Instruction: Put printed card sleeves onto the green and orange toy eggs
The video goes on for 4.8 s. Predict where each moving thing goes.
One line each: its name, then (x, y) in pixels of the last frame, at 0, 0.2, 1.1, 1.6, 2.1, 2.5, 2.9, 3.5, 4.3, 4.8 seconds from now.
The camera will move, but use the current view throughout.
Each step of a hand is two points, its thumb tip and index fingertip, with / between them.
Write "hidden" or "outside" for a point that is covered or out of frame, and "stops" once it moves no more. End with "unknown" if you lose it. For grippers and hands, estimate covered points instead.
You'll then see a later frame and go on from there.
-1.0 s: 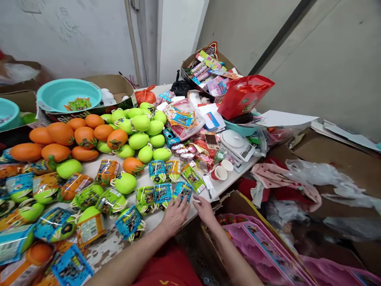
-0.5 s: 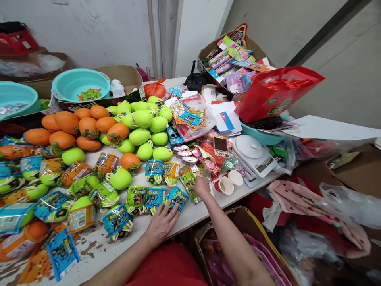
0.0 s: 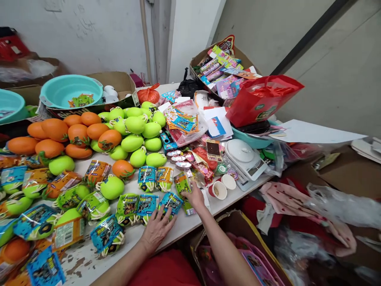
stack of green card sleeves: (185, 191) (200, 193) (213, 159) (191, 129) (187, 128) stops
green egg with loose blue sleeve: (171, 203) (175, 197) (181, 198) (180, 201) (177, 201) (176, 202) (172, 191) stops
green egg with blue sleeve: (147, 207) (147, 207) (147, 207) (147, 207) (151, 205) (150, 207) (157, 200) (151, 204) stops
left hand: (169, 224)/(177, 216) (177, 217)/(183, 209) (175, 209)/(186, 203) (174, 221)/(181, 200) (147, 212)/(150, 197) (140, 233)/(143, 218) (155, 217)/(162, 206) (34, 272)/(30, 271) (44, 267)/(52, 264) (45, 273)/(53, 263)
right hand: (184, 192)/(189, 185) (197, 190)/(204, 184) (212, 150)/(215, 148) (188, 119)/(192, 119) unknown

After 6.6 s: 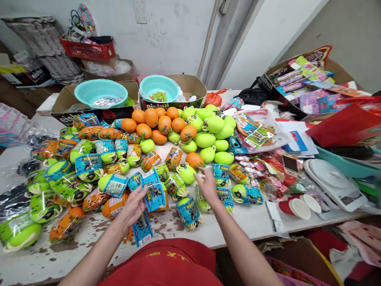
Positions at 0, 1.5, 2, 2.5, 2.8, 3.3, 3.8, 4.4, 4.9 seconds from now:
blue card sleeve: (154, 191) (149, 188) (157, 179) (158, 189) (153, 190) (161, 209) (162, 215) (163, 232) (190, 187)
green toy egg: (187, 173) (186, 169) (177, 187) (180, 187) (174, 204) (168, 219) (162, 233) (163, 234) (191, 189)
left hand: (149, 188)/(151, 184) (143, 184)/(145, 183) (159, 185)/(161, 183) (158, 184)/(161, 181) (152, 182)/(155, 178) (163, 195)/(164, 197) (159, 228)/(167, 210) (156, 251)/(167, 229) (142, 219)/(145, 216)
right hand: (194, 174)/(196, 169) (181, 174)/(193, 166) (180, 195)/(186, 178) (188, 187)/(182, 183) (178, 206)/(173, 194) (172, 216)/(166, 201) (175, 224)/(169, 207) (169, 245)/(165, 225) (191, 197)/(192, 197)

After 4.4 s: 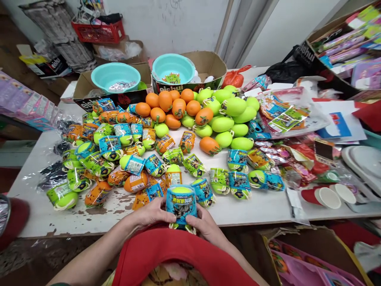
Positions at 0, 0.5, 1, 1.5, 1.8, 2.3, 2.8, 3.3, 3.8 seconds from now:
blue card sleeve: (181, 205) (207, 168) (205, 158) stops
green toy egg: (181, 207) (207, 171) (206, 160) stops
blue card sleeve: (155, 193) (155, 193) (155, 193) (152, 199) (155, 197) (158, 196) (157, 193) (167, 191) (194, 162)
left hand: (177, 218)/(184, 202) (160, 194)/(163, 192) (154, 198)/(148, 189) (159, 195)/(162, 195) (158, 199)/(161, 194) (161, 193)/(162, 192) (170, 192)/(170, 187) (175, 181)/(172, 189) (184, 174)/(189, 177)
right hand: (188, 215)/(183, 200) (208, 178)/(208, 178) (207, 161)/(211, 162) (209, 162)/(214, 155) (209, 179)/(212, 171) (186, 192)/(187, 184) (173, 195)/(171, 199) (179, 190)/(181, 196) (193, 181)/(194, 183)

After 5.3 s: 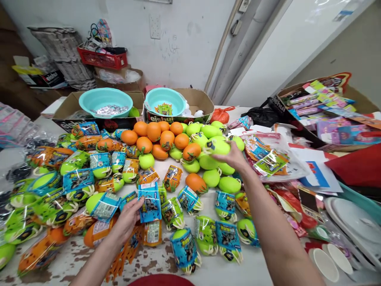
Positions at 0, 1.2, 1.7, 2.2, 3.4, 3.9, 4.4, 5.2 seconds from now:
blue card sleeve: (149, 202) (153, 250) (157, 264) (156, 271) outside (172, 208) (171, 189) (175, 188)
green toy egg: (218, 147) outside outside outside outside (171, 214) (171, 195) (176, 192)
orange card sleeve: hidden hidden hidden hidden (117, 270) (121, 258) (123, 249) (123, 258)
left hand: (148, 199)/(151, 197) (156, 243)/(159, 247) (159, 259)/(161, 245) outside/(164, 282) outside (170, 224)/(171, 215) (117, 258)/(116, 254) (126, 267)/(128, 269)
right hand: (212, 159)/(221, 145) outside/(170, 257) outside/(163, 256) outside/(166, 269) outside (171, 220)/(171, 216) (173, 198)/(176, 194) (149, 247)/(151, 241)

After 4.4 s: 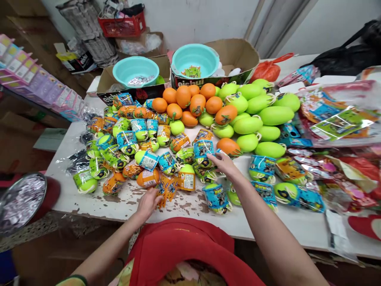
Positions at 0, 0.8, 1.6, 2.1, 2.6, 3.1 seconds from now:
orange card sleeve: (168, 188) (172, 188) (210, 193) (198, 161) (192, 153) (199, 178)
orange toy egg: (228, 147) (228, 147) (228, 147) (227, 144) (242, 142) (208, 198)
left hand: (163, 194)/(161, 193) (173, 197)/(173, 199) unknown
right hand: (208, 155)/(210, 154) (191, 185)/(190, 184) (210, 187)/(211, 189) (227, 150)/(231, 139) (236, 147)/(246, 137) (217, 202)/(207, 181)

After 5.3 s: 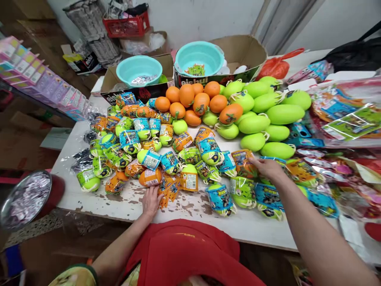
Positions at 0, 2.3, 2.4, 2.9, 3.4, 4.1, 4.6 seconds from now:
orange card sleeve: (168, 189) (181, 150) (178, 151) (192, 179) (192, 185) (200, 200) (202, 198)
orange toy egg: (230, 114) hidden (231, 114) (237, 198) (209, 206) (199, 214) (200, 210)
left hand: (161, 192)/(160, 186) (180, 146)/(180, 143) (177, 146)/(177, 143) (195, 172)/(196, 173) (197, 174)/(200, 173) (208, 191)/(206, 195) (197, 172)/(197, 162)

